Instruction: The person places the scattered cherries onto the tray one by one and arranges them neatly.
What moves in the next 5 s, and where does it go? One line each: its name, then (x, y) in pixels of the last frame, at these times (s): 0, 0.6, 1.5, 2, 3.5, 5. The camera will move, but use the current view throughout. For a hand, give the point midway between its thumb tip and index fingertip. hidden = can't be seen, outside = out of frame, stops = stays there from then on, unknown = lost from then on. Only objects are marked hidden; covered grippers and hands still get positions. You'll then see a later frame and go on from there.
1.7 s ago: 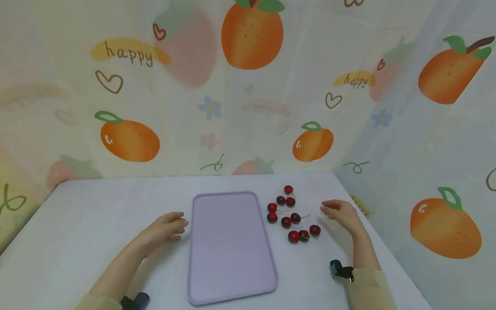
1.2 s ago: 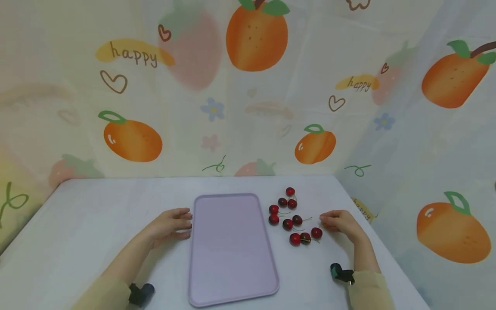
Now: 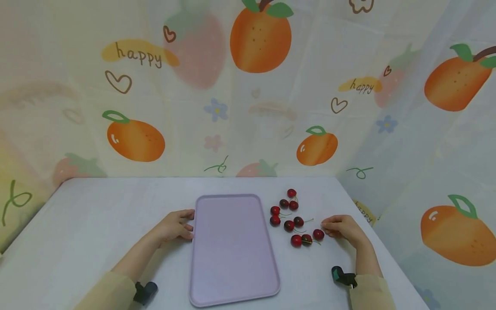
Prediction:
red cherry with stem: (319, 234) (318, 233) (318, 223) (302, 213) (249, 200) (212, 204)
right hand: (316, 223) (318, 222) (316, 207) (301, 198) (250, 185) (217, 192)

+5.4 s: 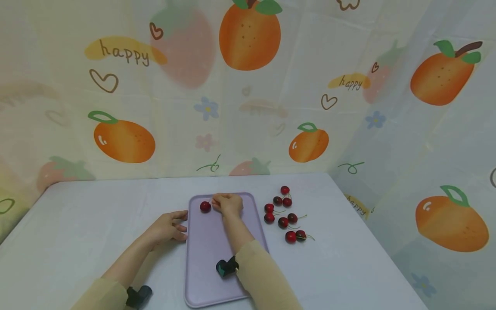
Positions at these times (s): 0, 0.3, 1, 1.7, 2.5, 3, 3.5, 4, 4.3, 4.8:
right hand: (211, 195) (212, 197) (214, 197) (230, 185) (263, 175) (285, 182) (300, 192) (309, 215) (307, 225) (305, 233)

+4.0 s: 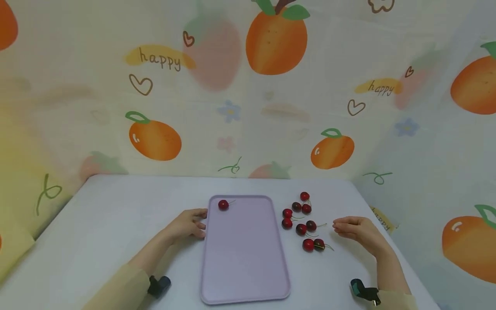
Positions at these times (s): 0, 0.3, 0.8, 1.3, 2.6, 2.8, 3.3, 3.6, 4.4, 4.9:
dark red cherry with stem: (319, 245) (319, 245) (319, 245) (319, 245) (319, 245) (319, 245) (319, 246) (319, 244) (314, 232) (295, 226)
right hand: (330, 223) (327, 233) (325, 241) (324, 244) (322, 246) (321, 246) (321, 246) (321, 245) (315, 233) (297, 226)

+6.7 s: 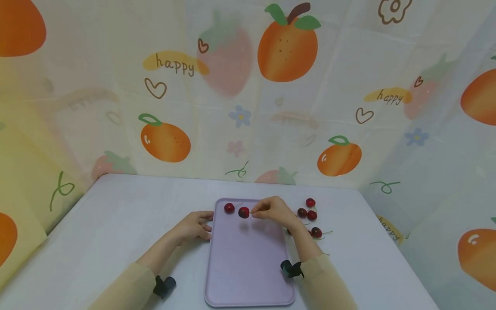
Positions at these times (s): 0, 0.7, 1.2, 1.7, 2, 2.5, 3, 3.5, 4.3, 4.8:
dark red cherry with stem: (244, 213) (232, 218) stops
right hand: (247, 214) (237, 217) (234, 219) (234, 220) (234, 220) (234, 219) (240, 213) (250, 206) (300, 209) (316, 225)

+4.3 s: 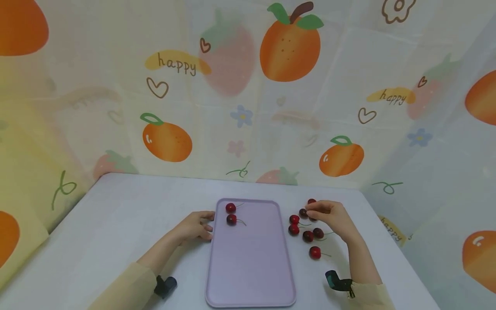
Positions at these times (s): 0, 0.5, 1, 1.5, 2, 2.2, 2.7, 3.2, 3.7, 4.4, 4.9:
right hand: (301, 210) (318, 225) (325, 244) (324, 249) (322, 252) (321, 251) (320, 252) (319, 252) (323, 253) (322, 250) (321, 248)

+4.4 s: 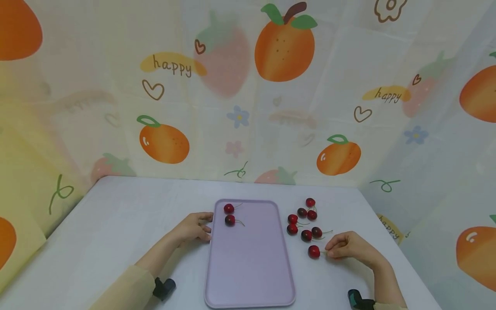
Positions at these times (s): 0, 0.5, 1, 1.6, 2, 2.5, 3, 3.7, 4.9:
bright red cherry with stem: (314, 251) (311, 249) (305, 242) (289, 233) (277, 232) (262, 229) (248, 226) (236, 227) (230, 235)
right hand: (320, 249) (319, 247) (313, 241) (297, 233) (284, 232) (269, 229) (255, 226) (244, 226) (238, 233)

